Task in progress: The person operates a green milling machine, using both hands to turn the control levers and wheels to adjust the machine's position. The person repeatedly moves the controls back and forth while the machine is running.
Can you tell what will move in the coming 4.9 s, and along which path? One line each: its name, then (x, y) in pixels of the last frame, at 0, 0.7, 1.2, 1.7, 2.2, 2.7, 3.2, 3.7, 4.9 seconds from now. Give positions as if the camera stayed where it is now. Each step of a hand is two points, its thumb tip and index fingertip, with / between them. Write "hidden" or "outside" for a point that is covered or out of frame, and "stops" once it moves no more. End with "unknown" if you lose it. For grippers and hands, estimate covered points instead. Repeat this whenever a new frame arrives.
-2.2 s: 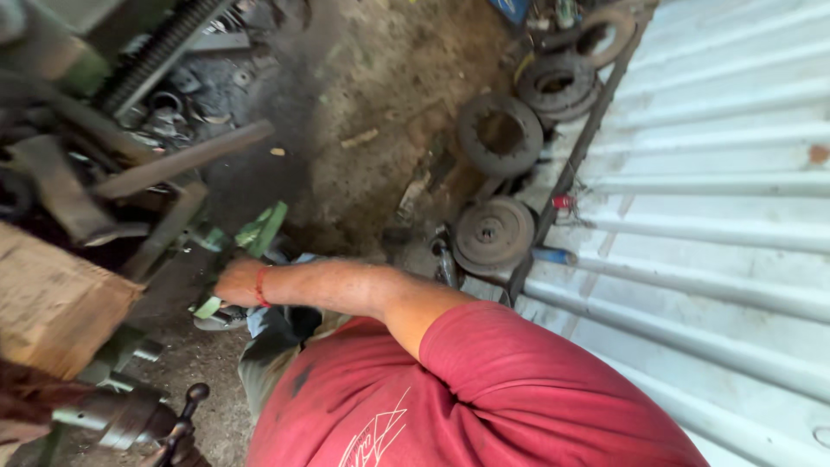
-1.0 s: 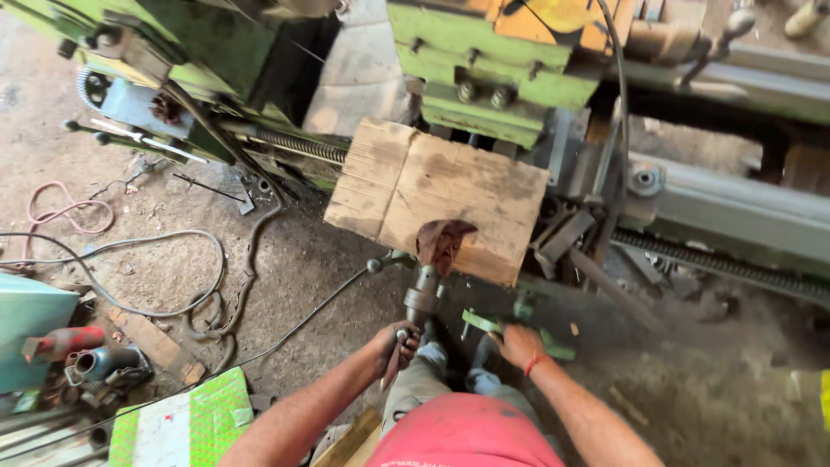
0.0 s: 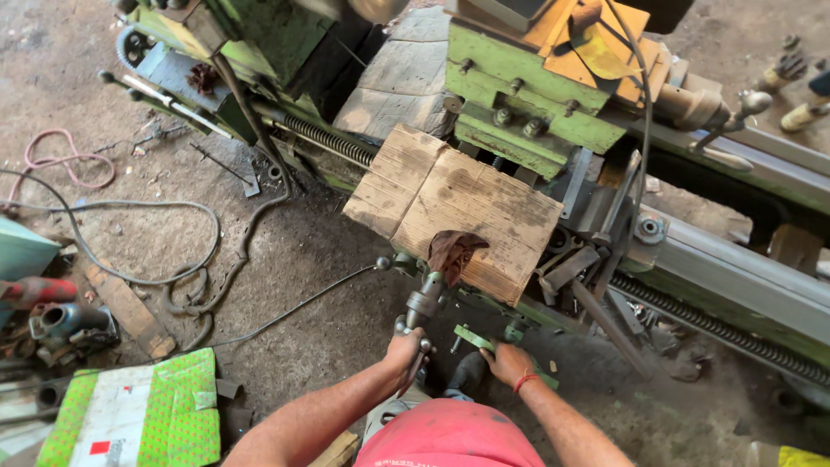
green handwheel: (506, 355) (497, 344) (501, 343) (501, 343) (492, 344) (501, 344) (503, 342) (505, 343) (505, 358)
left hand: (423, 333)/(425, 339) (430, 329)/(433, 344) (444, 330)/(438, 345) (454, 338)/(436, 337) (446, 335)/(439, 330) (447, 335)/(439, 336) (441, 331)/(431, 332) (436, 327)/(426, 329) (429, 325)/(417, 323)

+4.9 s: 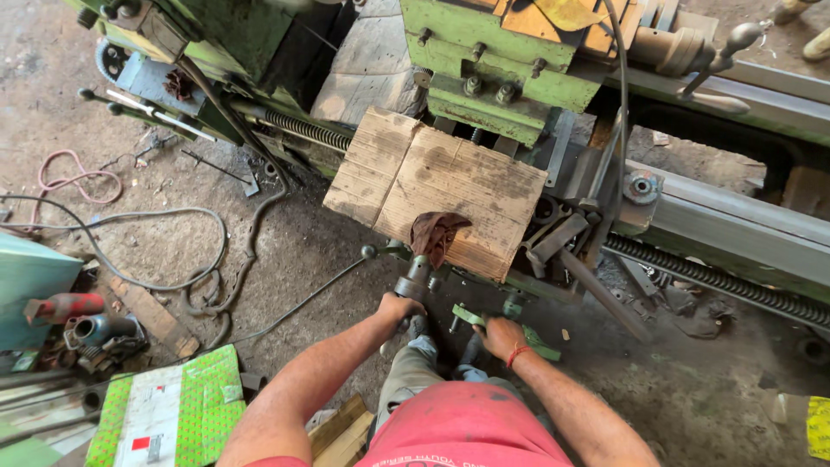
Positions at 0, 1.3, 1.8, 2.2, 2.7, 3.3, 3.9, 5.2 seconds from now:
left hand: (423, 309)/(412, 308) (397, 314)/(393, 312) (398, 312)/(388, 313) (404, 309)/(386, 312) (407, 309)/(382, 315) (403, 312)/(380, 315) (393, 303)/(409, 321) (413, 311)/(409, 318)

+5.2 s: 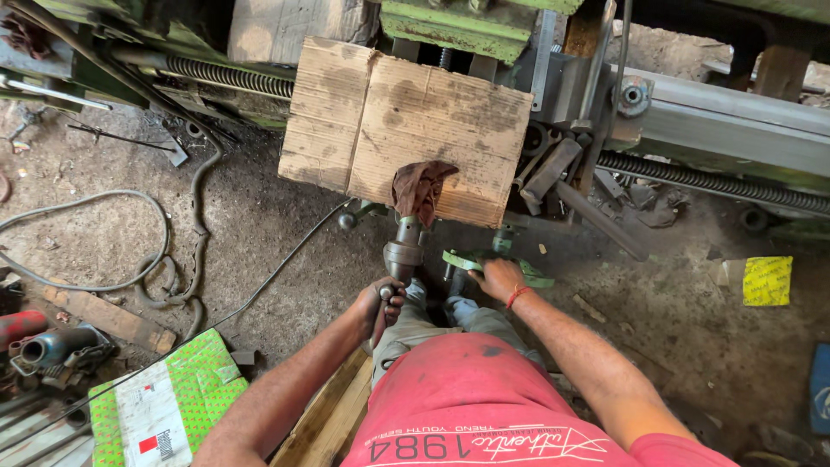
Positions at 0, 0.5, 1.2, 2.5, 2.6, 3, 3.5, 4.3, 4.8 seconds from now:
steel ball crank handle: (386, 294) (394, 295) (401, 291) (398, 287) (398, 286) (398, 282) (400, 275) (391, 281) (392, 284)
green handwheel: (498, 270) (496, 269) (495, 268) (482, 274) (482, 273) (480, 272) (481, 275) (493, 270) (494, 270)
left hand: (400, 283)/(397, 291) (401, 282)/(399, 291) (404, 280)/(404, 292) (407, 279)/(415, 285) (407, 280)/(414, 286) (409, 276)/(412, 283) (416, 271)/(417, 280) (414, 273)/(414, 287) (432, 279)/(422, 284)
right hand: (470, 273)/(479, 264) (468, 274)/(481, 270) (467, 272)/(479, 266) (459, 280)/(473, 271) (460, 280)/(473, 270) (459, 281)/(470, 264) (469, 281)/(464, 256) stops

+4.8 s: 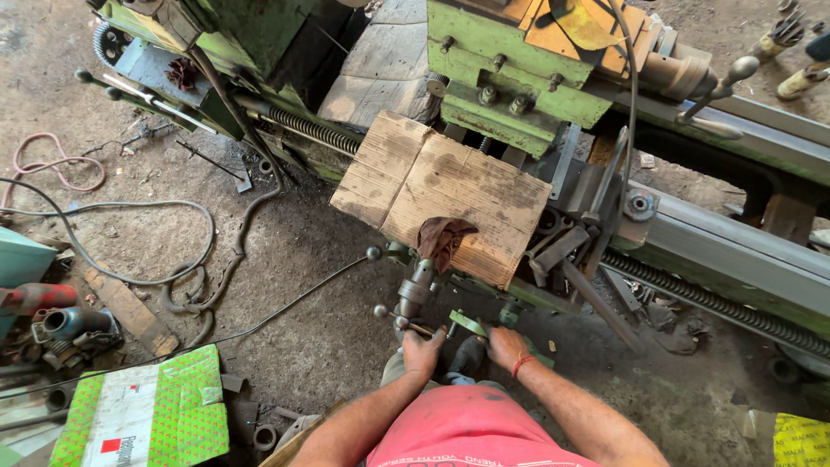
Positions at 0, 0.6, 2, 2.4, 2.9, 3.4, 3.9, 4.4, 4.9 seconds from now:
left hand: (443, 328)/(431, 332) (441, 325)/(433, 326) (433, 326)/(428, 326) (431, 326)/(424, 325) (427, 319)/(419, 321) (418, 324)/(418, 316) (429, 313)/(422, 316) (426, 314)/(414, 314) (424, 316)/(406, 313)
right hand: (479, 339)/(479, 318) (480, 340)/(479, 318) (484, 342)/(485, 322) (485, 346)/(486, 327) (484, 335)/(484, 318) (486, 343)/(492, 337) (480, 335)/(482, 316) (476, 336)/(479, 320) (474, 341)/(477, 325)

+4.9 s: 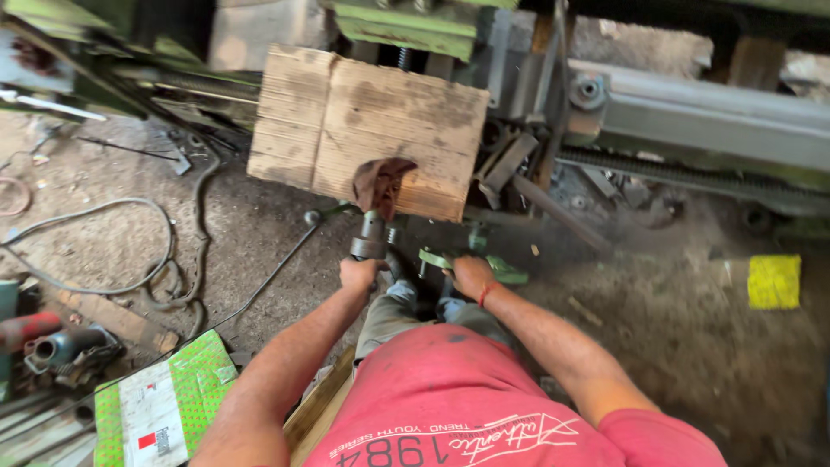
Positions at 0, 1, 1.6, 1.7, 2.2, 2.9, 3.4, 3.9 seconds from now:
steel ball crank handle: (363, 266) (360, 271) (374, 271) (370, 275) (372, 282) (369, 279) (362, 282) (361, 280)
left hand: (385, 265)/(368, 267) (379, 263)/(363, 262) (385, 269)/(349, 255) (375, 278)/(345, 256) (368, 278)/(358, 281) (366, 276)/(345, 279) (362, 281)/(336, 288) (360, 277)/(336, 284)

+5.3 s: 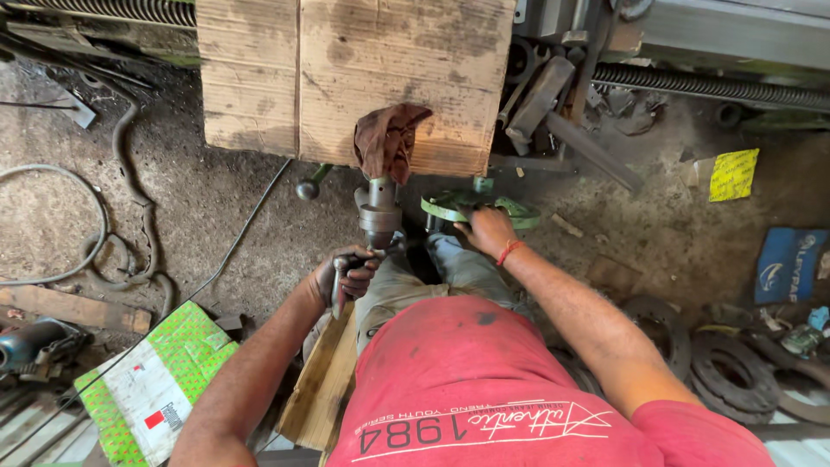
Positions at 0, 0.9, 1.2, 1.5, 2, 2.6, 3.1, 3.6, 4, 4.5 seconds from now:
steel ball crank handle: (353, 262) (349, 268) (352, 275) (360, 276) (368, 272) (382, 269) (377, 260) (376, 266) (378, 256) (375, 254)
green handwheel: (480, 210) (475, 215) (471, 228) (479, 230) (482, 225) (485, 227) (483, 228) (483, 228) (483, 222) (481, 220)
left hand: (368, 252)/(365, 263) (362, 257)/(361, 268) (369, 262)/(366, 273) (377, 263)/(373, 274) (379, 260)/(378, 270) (380, 255)/(385, 267) (378, 249)/(388, 258) (386, 254)/(397, 261) (391, 250)/(402, 257) (393, 246)/(404, 258)

